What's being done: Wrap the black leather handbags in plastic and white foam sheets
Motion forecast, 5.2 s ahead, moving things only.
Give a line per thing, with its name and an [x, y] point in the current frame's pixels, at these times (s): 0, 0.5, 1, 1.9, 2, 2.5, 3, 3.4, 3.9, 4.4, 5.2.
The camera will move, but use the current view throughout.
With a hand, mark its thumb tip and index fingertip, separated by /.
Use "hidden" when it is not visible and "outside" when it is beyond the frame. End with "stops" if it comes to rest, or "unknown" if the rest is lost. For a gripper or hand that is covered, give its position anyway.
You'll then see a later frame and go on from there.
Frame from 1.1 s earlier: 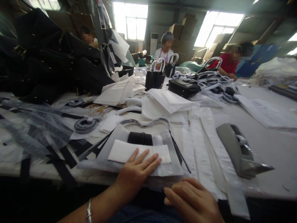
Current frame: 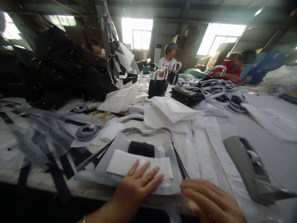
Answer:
translucent plastic strip: [166, 180] [164, 162] [168, 205] outside outside [163, 174] [165, 168] [163, 175] [161, 188] [159, 207] [164, 167]
left hand: [152, 185]/[163, 176] [153, 184]/[162, 177] [151, 185]/[163, 176] [150, 184]/[165, 178] [151, 184]/[165, 179] [157, 189]/[163, 180] [152, 185]/[160, 179] [154, 186]/[161, 177] [156, 191]/[165, 184] [156, 193]/[165, 186] [156, 190]/[160, 183]
right hand: [185, 196]/[177, 189] [159, 151]/[157, 153] outside outside outside [167, 167]/[157, 168] [160, 161]/[163, 168] [175, 180]/[165, 178] unknown

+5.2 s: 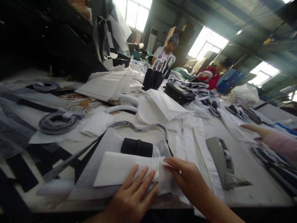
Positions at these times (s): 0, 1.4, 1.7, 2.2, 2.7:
translucent plastic strip: [164, 170] [172, 194] [170, 203] outside outside
left hand: [154, 195]/[159, 187] [151, 199]/[162, 189] [154, 207]/[161, 189] [153, 199]/[161, 188] [153, 197]/[160, 188]
right hand: [169, 167]/[164, 169] [177, 197]/[176, 209] [177, 204]/[166, 202] outside outside

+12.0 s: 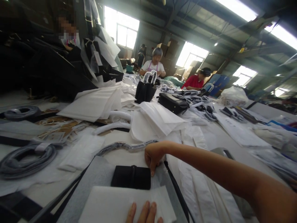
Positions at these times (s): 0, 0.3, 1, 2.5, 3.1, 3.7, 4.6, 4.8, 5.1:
black handbag covered in white foam sheets: [128, 193] [128, 193] [128, 193] [137, 187] [135, 180] [139, 176] [138, 175] [135, 171] [135, 171]
translucent plastic strip: [159, 186] [158, 186] [160, 196] [171, 196] [168, 173] [170, 172] [171, 169] [168, 162] [166, 161]
translucent plastic strip: [188, 189] [188, 189] [188, 189] [188, 189] [188, 189] [188, 189] [194, 186] [185, 204] [169, 194]
right hand: [153, 179]/[154, 171] [151, 168]/[151, 167] [154, 187]/[138, 157] outside outside outside/[181, 216] [195, 204]/[187, 199] outside [207, 185]/[201, 185]

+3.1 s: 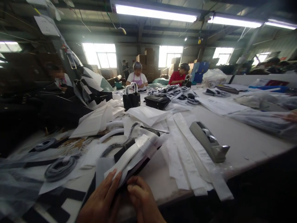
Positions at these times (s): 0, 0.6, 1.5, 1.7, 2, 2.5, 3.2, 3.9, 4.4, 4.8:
black handbag covered in white foam sheets: [130, 158] [134, 157] [133, 156] [130, 154] [129, 154] [128, 152] [128, 152] [129, 152] [128, 150] [127, 145]
translucent plastic strip: [145, 144] [149, 144] [148, 142] [144, 139] [142, 138] [139, 135] [141, 137] [140, 135] [139, 134] [137, 129]
translucent plastic strip: [174, 158] [174, 158] [173, 151] [159, 158] [154, 160] [166, 145] [158, 161] [140, 171] [134, 187] [134, 191]
left hand: [116, 194]/[120, 174] [120, 184]/[124, 169] [120, 185]/[124, 168] [119, 181]/[119, 165] [118, 181]/[119, 164] [115, 177]/[115, 161] [118, 180]/[117, 164] [116, 177]/[117, 161] [114, 175]/[116, 159] [112, 173]/[114, 157]
right hand: [130, 190]/[131, 185] [164, 174]/[162, 167] [171, 160]/[169, 160] [157, 178]/[149, 173] [171, 143]/[169, 145] [198, 113]/[197, 118] [168, 143]/[168, 138] [147, 199]/[141, 190] [131, 182]/[125, 168] [132, 181]/[126, 169]

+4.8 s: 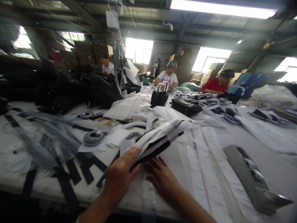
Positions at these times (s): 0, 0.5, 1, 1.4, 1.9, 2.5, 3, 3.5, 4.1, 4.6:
black handbag covered in white foam sheets: [152, 141] [157, 167] [161, 169] stops
translucent plastic strip: [170, 129] hidden hidden hidden [186, 166] stops
translucent plastic strip: [148, 187] [142, 159] [138, 140] [139, 139] [142, 165] [149, 179] [152, 189] [149, 170] [149, 178] [151, 187]
left hand: [135, 161]/[141, 147] [143, 190]/[155, 184] unknown
right hand: [148, 177]/[144, 163] [158, 157]/[154, 155] [140, 143]/[142, 136] [135, 138]/[137, 137] [143, 183]/[128, 178] [160, 207]/[150, 200] [159, 187]/[150, 178] [141, 158]/[143, 162] outside/[163, 215] outside

